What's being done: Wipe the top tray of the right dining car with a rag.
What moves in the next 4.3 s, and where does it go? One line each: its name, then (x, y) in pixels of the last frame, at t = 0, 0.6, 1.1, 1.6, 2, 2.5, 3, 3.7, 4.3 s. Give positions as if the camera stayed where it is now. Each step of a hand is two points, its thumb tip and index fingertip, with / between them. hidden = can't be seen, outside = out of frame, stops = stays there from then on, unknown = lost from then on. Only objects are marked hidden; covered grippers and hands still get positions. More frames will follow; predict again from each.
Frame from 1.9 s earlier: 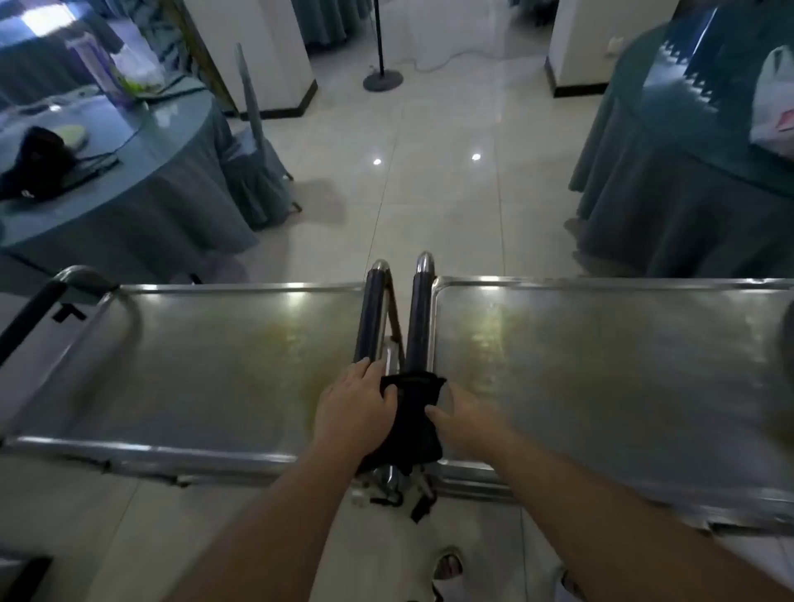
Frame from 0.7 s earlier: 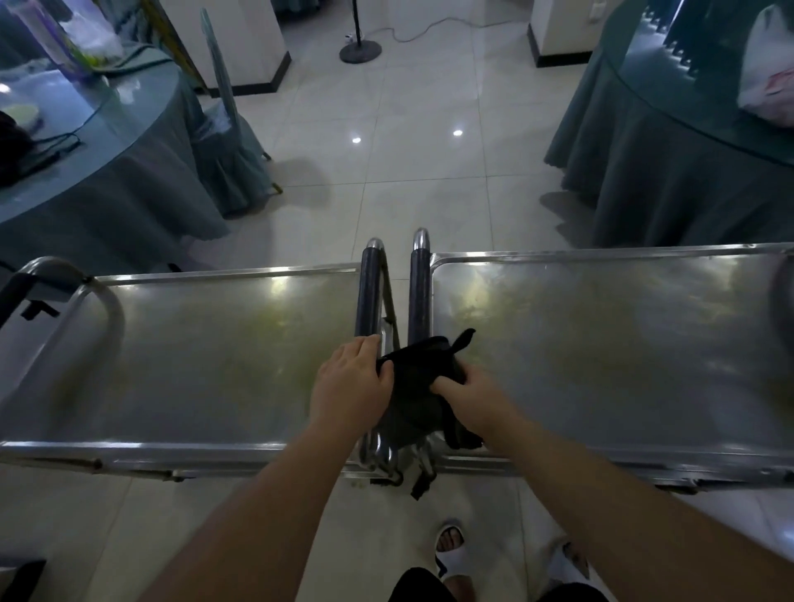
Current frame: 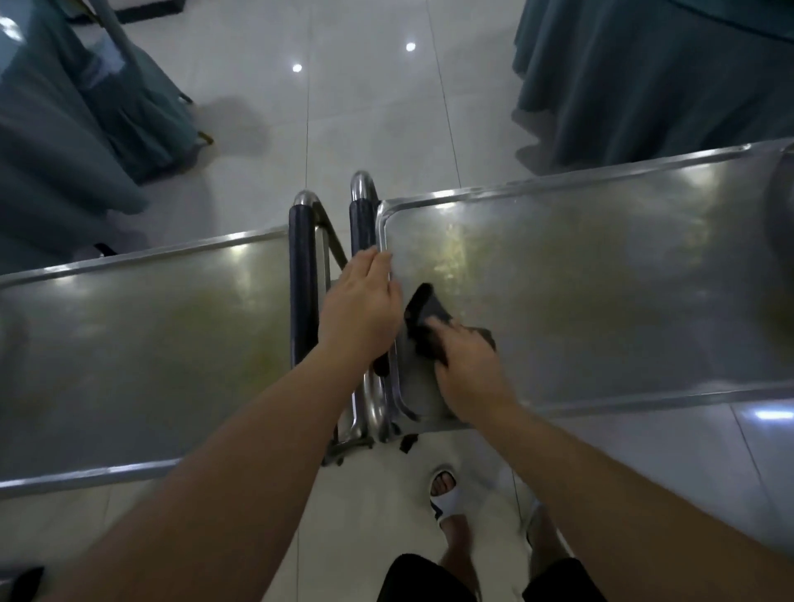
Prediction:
dark cleaning rag: (437, 330) (428, 368) (417, 231) (448, 335) (480, 355) (470, 225) (530, 373) (541, 219) (600, 361)
left hand: (393, 275)/(384, 248) (399, 256)/(377, 225) (397, 259)/(377, 228) (397, 258)/(377, 224) (398, 260)/(376, 227) (400, 262)/(376, 228) (402, 263)/(382, 226) (404, 264)/(378, 231) (406, 263)/(383, 233)
right hand: (439, 363)/(427, 323) (394, 375)/(397, 342) (388, 233)/(390, 207) (417, 337)/(418, 304) (450, 361)/(448, 323) (443, 226)/(445, 198) (500, 378)/(498, 337) (512, 216)/(517, 189) (570, 369)/(566, 331)

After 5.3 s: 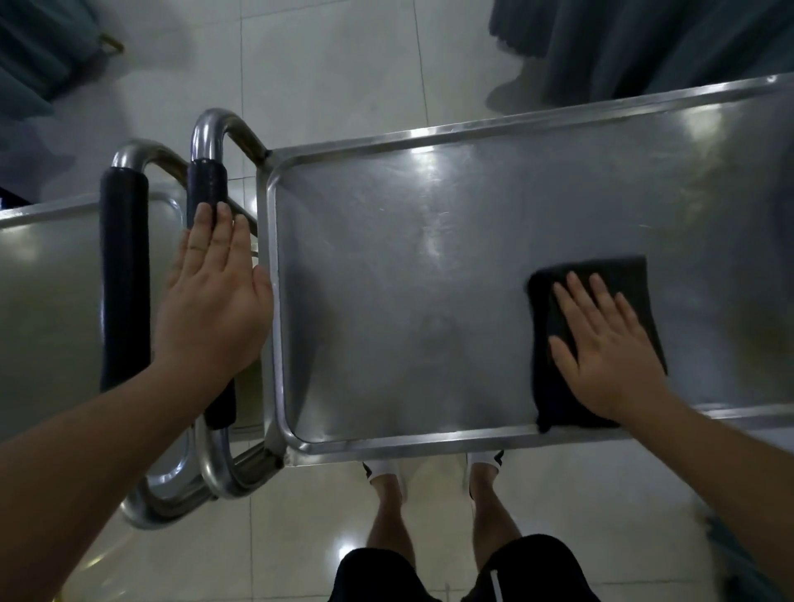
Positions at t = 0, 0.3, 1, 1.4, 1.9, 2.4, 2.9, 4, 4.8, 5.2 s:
dark cleaning rag: (595, 341) (544, 389) (412, 367) (525, 309) (377, 320) (492, 248) (347, 260) (443, 175) (302, 237) (326, 390)
right hand: (556, 335)/(565, 286) (505, 386)/(523, 338) (378, 374)/(379, 322) (488, 288)/(529, 259) (345, 332)/(340, 284) (461, 225)/(507, 202) (315, 273)/(307, 231) (407, 170)/(415, 126) (264, 251)/(273, 208) (286, 406)/(291, 356)

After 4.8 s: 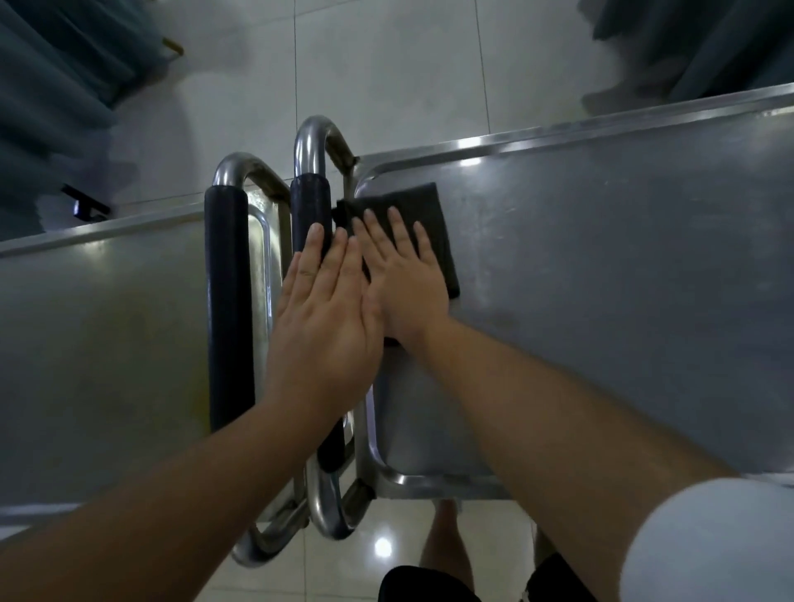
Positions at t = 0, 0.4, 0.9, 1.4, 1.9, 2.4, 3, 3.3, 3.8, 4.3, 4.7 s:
dark cleaning rag: (397, 254) (421, 420) (560, 423) (677, 416) outside outside outside outside outside (774, 209) outside
left hand: (363, 287)/(344, 234) (370, 278)/(345, 231) (387, 288)/(366, 237) (430, 320)/(437, 255) (684, 361)/(658, 302) (638, 324)/(597, 282) (633, 328)/(591, 282) (635, 328)/(594, 283) stops
right hand: (359, 270)/(366, 222) (379, 436)/(383, 381) (518, 433)/(522, 375) (626, 415)/(638, 355) (789, 409)/outside outside (747, 354)/(767, 292) (776, 328)/(746, 268) outside (747, 234)/(716, 176) outside

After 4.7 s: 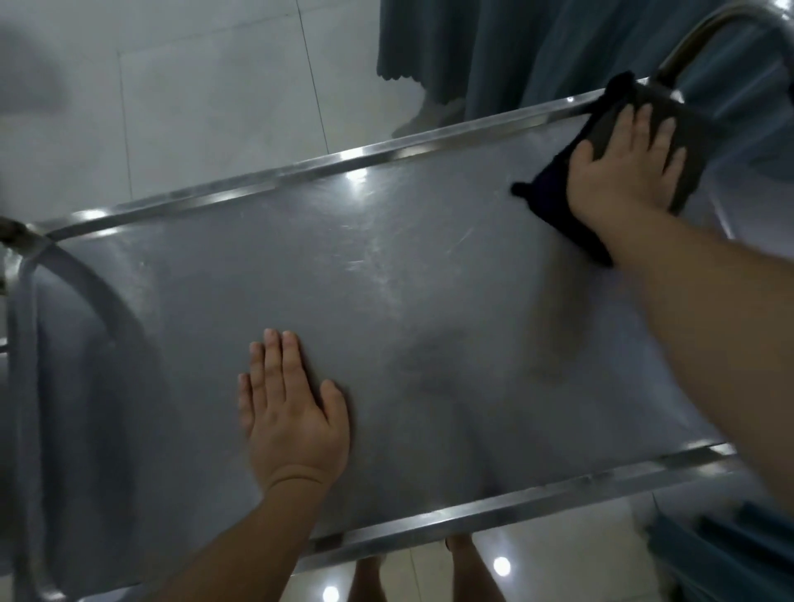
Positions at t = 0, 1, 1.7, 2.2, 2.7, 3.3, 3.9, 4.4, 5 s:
dark cleaning rag: (618, 168) (409, 176) (661, 203) (713, 431) (572, 162) (589, 419) (464, 198) (428, 411) (375, 241)
left hand: (321, 381)/(278, 337) (320, 383)/(278, 339) (321, 384)/(278, 337) (321, 386)/(278, 338) (320, 383)/(276, 337) (322, 385)/(277, 337) (320, 381)/(277, 335) (315, 381)/(277, 335) (210, 399)/(196, 352)
right hand: (586, 142)/(628, 113) (374, 156)/(371, 132) (631, 203)/(643, 152) (679, 453)/(691, 389) (530, 162)/(544, 108) (550, 436)/(548, 370) (419, 204)/(437, 150) (402, 431)/(381, 367) (330, 242)/(349, 189)

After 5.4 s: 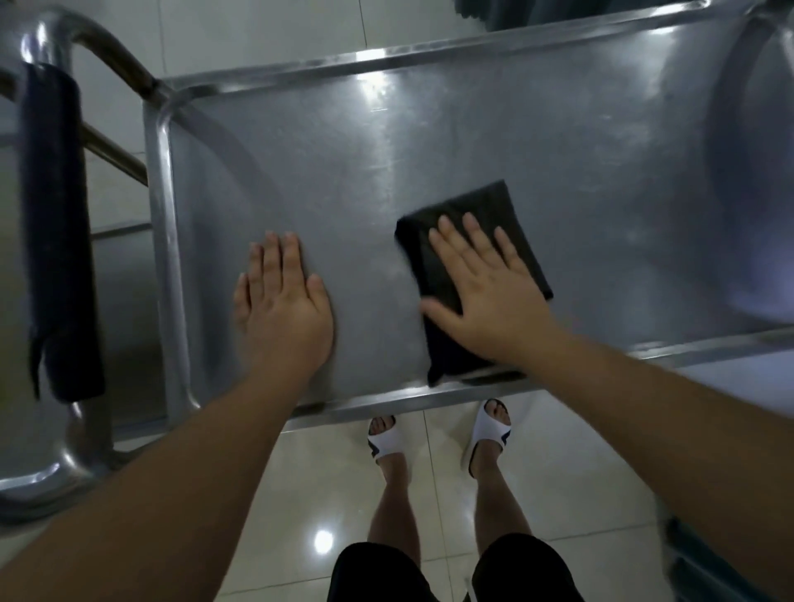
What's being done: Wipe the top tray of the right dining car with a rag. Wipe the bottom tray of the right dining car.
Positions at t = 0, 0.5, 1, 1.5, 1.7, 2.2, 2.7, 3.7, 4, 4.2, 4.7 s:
dark cleaning rag: (471, 273) (461, 368) (442, 474) (523, 579) (506, 587) (381, 565) (341, 467) (297, 347) (374, 353) (448, 326) (312, 345)
left hand: (306, 276)/(278, 236) (316, 311)/(294, 261) (347, 476)/(335, 407) outside/(377, 556) outside/(362, 574) outside/(252, 535) (264, 501)/(259, 464) (260, 389)/(267, 394) (260, 389)/(266, 401) (260, 390)/(262, 387) (259, 385)/(261, 391)
right hand: (427, 297)/(440, 232) (475, 418)/(422, 362) (500, 500)/(458, 464) outside/(539, 560) outside/(520, 568) (408, 590)/(406, 558) (356, 478)/(362, 458) (275, 372)/(265, 345) (359, 371)/(351, 341) (421, 323)/(432, 296) (292, 358)/(284, 331)

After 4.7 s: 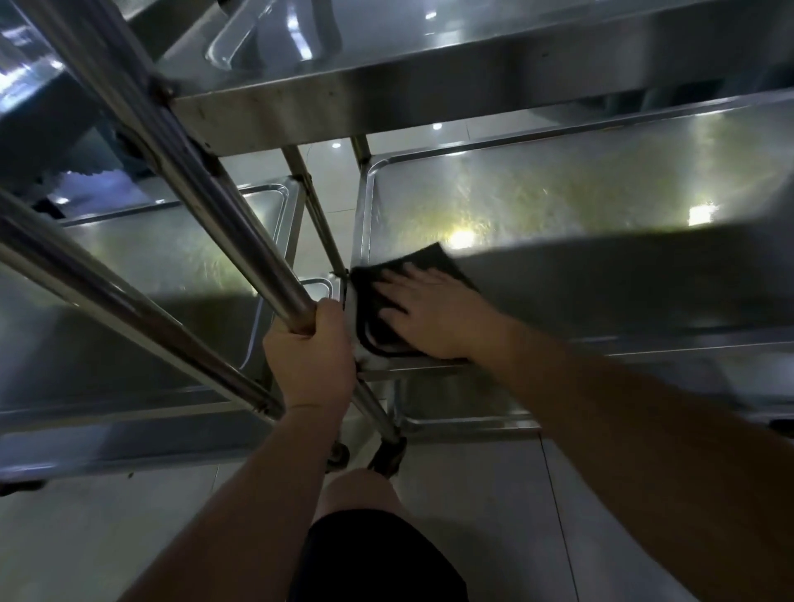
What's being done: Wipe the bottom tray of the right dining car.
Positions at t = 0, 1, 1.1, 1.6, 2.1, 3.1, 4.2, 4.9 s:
dark cleaning rag: (413, 300) (411, 293) (410, 257) (414, 330) (394, 298) (754, 321) outside outside
left hand: (328, 309)/(327, 336) (335, 306)/(329, 333) (335, 306)/(332, 335) (333, 306)/(329, 340) (331, 303)/(334, 334) (650, 350)/(628, 300) outside/(719, 289) outside/(717, 292)
right hand: (383, 307)/(376, 278) (388, 309)/(374, 285) (377, 264)/(378, 244) (397, 374)/(373, 339) (349, 314)/(340, 284) (720, 356)/(672, 311) outside outside

